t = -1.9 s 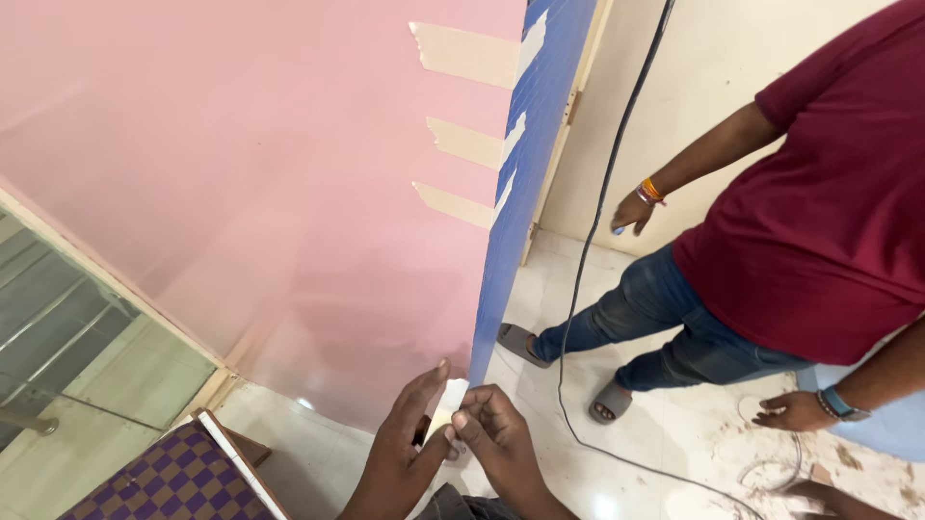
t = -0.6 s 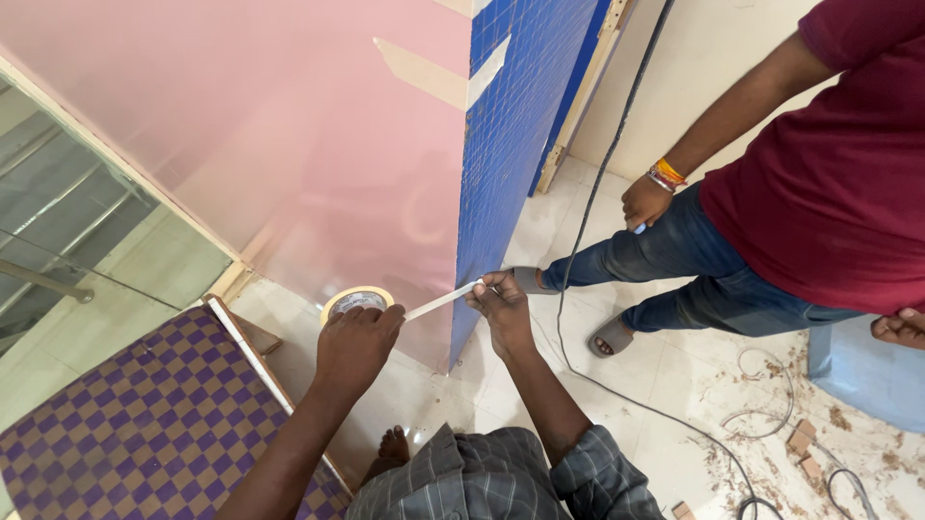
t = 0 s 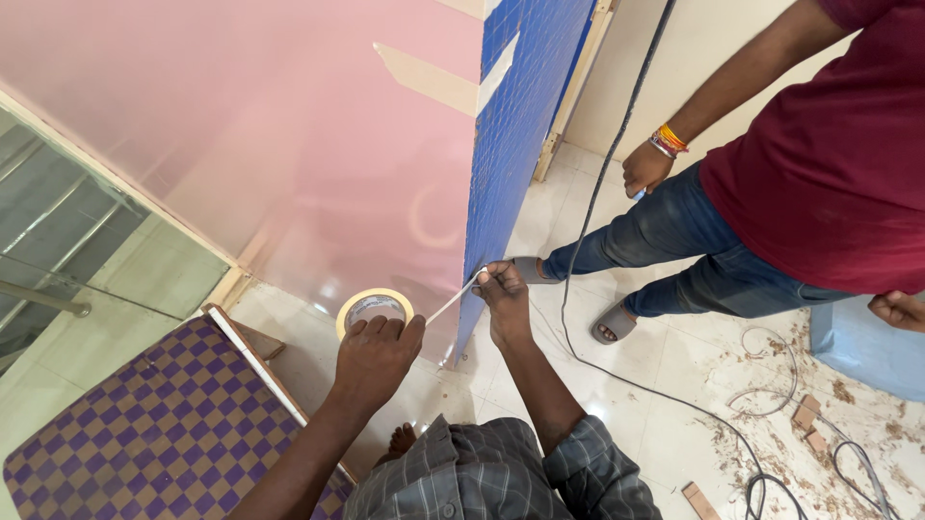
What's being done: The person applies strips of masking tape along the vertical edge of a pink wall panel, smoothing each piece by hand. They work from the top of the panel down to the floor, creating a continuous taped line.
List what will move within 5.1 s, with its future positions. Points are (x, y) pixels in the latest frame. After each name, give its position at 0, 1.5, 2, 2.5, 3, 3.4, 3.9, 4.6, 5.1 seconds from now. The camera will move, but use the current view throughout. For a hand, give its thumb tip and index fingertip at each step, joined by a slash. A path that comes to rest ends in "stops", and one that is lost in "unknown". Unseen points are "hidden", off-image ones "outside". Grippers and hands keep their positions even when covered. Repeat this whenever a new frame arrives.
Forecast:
masking tape roll: (374, 319) (372, 280) (372, 295) (395, 339) (401, 357) (393, 331) (381, 301) (389, 297) (392, 299)
left hand: (413, 337)/(412, 321) (409, 293)/(399, 287) (417, 292)/(412, 289) (417, 356)/(424, 343) (407, 362)/(415, 346) (408, 348)/(422, 309) (427, 329)/(416, 314) (430, 326)/(428, 307) (425, 318)/(421, 308)
right hand: (481, 274)/(485, 272) (485, 298)/(490, 278) (461, 288)/(495, 281) (463, 281)/(503, 281) (432, 341)/(431, 337) (505, 301)/(499, 298) (500, 265)/(492, 260) (492, 262)/(510, 252) (509, 247)/(518, 227)

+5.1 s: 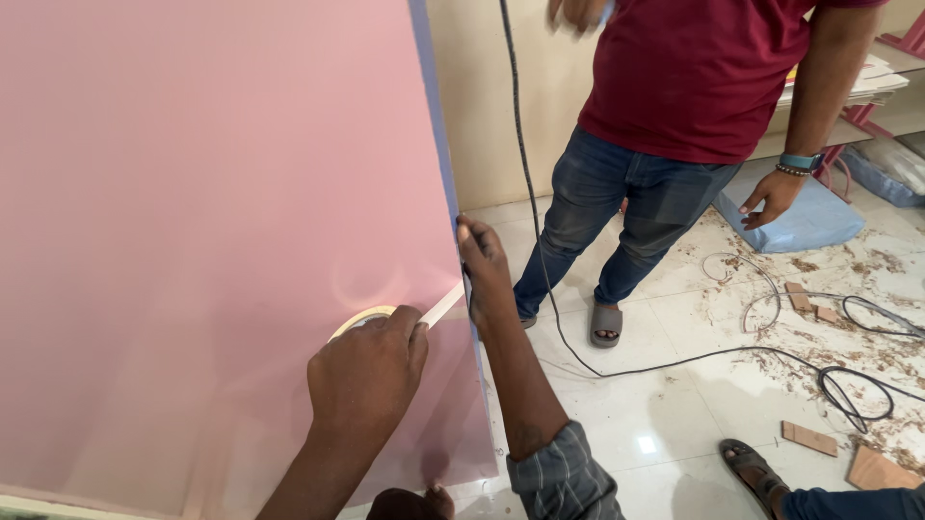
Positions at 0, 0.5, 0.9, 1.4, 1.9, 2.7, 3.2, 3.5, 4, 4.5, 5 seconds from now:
masking tape roll: (370, 332) (379, 333) (361, 364) (405, 397) (408, 395) (386, 294) (369, 283) (369, 281) (367, 290) (366, 287) (373, 310)
left hand: (420, 330)/(408, 327) (426, 323)/(410, 331) (424, 329)/(417, 331) (429, 379)/(425, 371) (429, 385)/(430, 365) (428, 303)/(413, 254) (428, 285)/(412, 268) (437, 280)/(418, 262) (431, 288)/(413, 270) (424, 282)/(403, 284) (419, 275)/(404, 280)
right hand: (461, 231)/(457, 220) (477, 286)/(484, 265) (445, 289)/(488, 262) (441, 286)/(490, 249) (430, 365)/(434, 361) (499, 199)/(491, 207) (469, 191)/(461, 201) (470, 189)/(461, 201) (457, 192)/(466, 175) (455, 190)/(457, 172) (493, 232)/(485, 220)

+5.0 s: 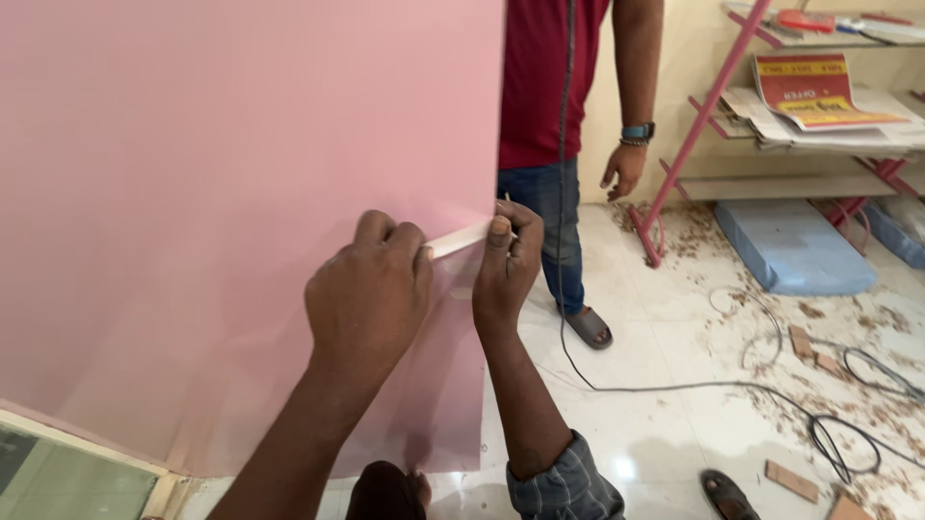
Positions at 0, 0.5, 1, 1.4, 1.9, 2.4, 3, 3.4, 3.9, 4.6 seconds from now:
masking tape roll: (378, 282) (383, 306) (387, 330) (399, 347) (421, 363) (348, 249) (348, 252) (342, 255) (337, 276) (330, 304)
left hand: (427, 253)/(412, 256) (428, 253)/(413, 258) (446, 314)/(441, 298) (403, 316)/(410, 299) (436, 316)/(424, 290) (430, 261)/(416, 236) (424, 256)/(409, 240) (418, 257)/(400, 255) (416, 251)/(395, 264) (419, 256)/(414, 262)
right hand: (503, 220)/(496, 209) (460, 229)/(510, 211) (447, 225)/(507, 210) (462, 269)/(464, 260) (486, 276)/(483, 280) (522, 166)/(506, 173) (501, 157)/(496, 160) (508, 163)/(493, 147) (512, 211)/(511, 195) (450, 203)/(512, 187)

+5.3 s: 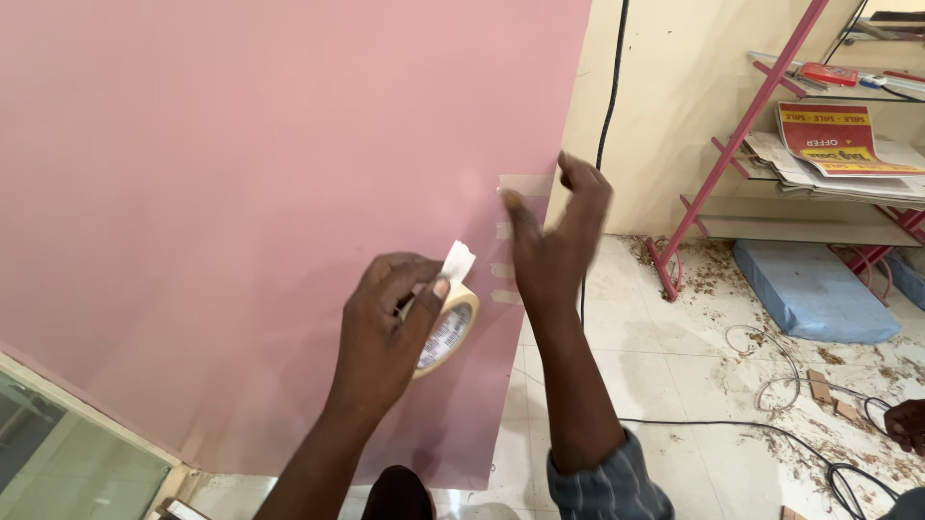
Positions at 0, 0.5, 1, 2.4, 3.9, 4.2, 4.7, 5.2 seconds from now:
masking tape roll: (438, 326) (477, 303) (470, 254) (466, 203) hidden (444, 269) (496, 251) (526, 261)
left hand: (440, 283)/(442, 268) (473, 303)/(477, 268) (495, 254)/(491, 225) (519, 207)/(511, 189) (510, 200)/(498, 200) (509, 219)/(505, 203) (484, 235)/(482, 218) (550, 274)/(529, 214)
right hand: (506, 188)/(557, 163) (494, 275)/(499, 272) (547, 213)/(542, 223) (550, 177)/(536, 185) (513, 206)/(562, 172) (508, 206)/(563, 157) (519, 202)/(575, 144) (540, 249)/(536, 243)

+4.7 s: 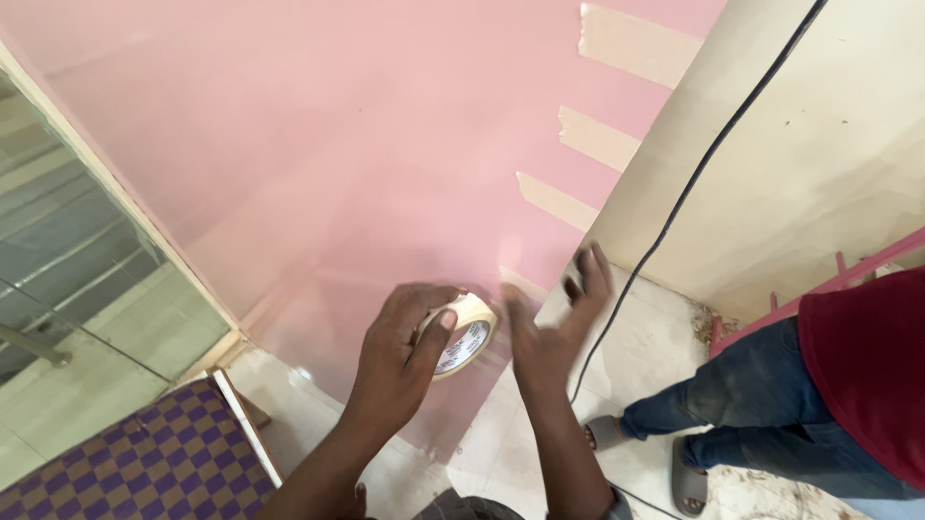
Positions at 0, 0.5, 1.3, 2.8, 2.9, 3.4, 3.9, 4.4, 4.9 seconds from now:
masking tape roll: (455, 334) (479, 355) (508, 345) (463, 266) (457, 270) (452, 269) (424, 308) (424, 324) (450, 412)
left hand: (450, 314)/(460, 295) (494, 378)/(502, 313) (518, 366)/(521, 288) (532, 290)/(527, 263) (528, 291)/(521, 268) (537, 287)/(507, 287) (522, 286)/(514, 277) (520, 296)/(519, 292) (437, 394)/(437, 366)
right hand: (509, 288)/(586, 259) (500, 347)/(503, 338) (567, 318)/(566, 318) (593, 243)/(619, 203) (607, 224)/(620, 192) (579, 281)/(620, 248) (549, 256)/(642, 235) (535, 261)/(637, 232) (558, 305)/(638, 251)

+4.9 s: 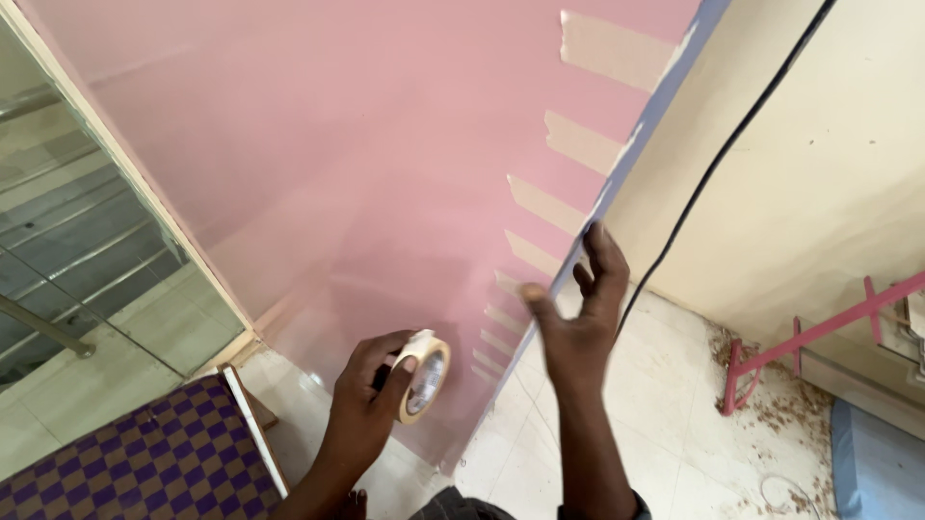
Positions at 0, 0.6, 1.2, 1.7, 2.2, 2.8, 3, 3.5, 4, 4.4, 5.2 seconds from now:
masking tape roll: (421, 377) (437, 447) (534, 430) (567, 431) outside (572, 458) (536, 415) (504, 399) (501, 397) (505, 401) (489, 393)
left hand: (410, 359)/(413, 334) (442, 458)/(421, 427) (520, 361)/(461, 318) (515, 353)/(448, 334) outside outside/(474, 519) (442, 459)/(441, 452) (434, 432)/(450, 432) (425, 440)/(441, 438) (430, 443)/(439, 440) (419, 425)/(417, 424)
right hand: (527, 280)/(605, 234) (441, 484)/(444, 451) (538, 441)/(536, 433) (571, 455)/(571, 442) outside (568, 462)/(568, 462) (531, 420)/(533, 417) (501, 408)/(503, 395) (498, 406)/(501, 391) (502, 407)/(504, 391) (486, 403)/(488, 392)

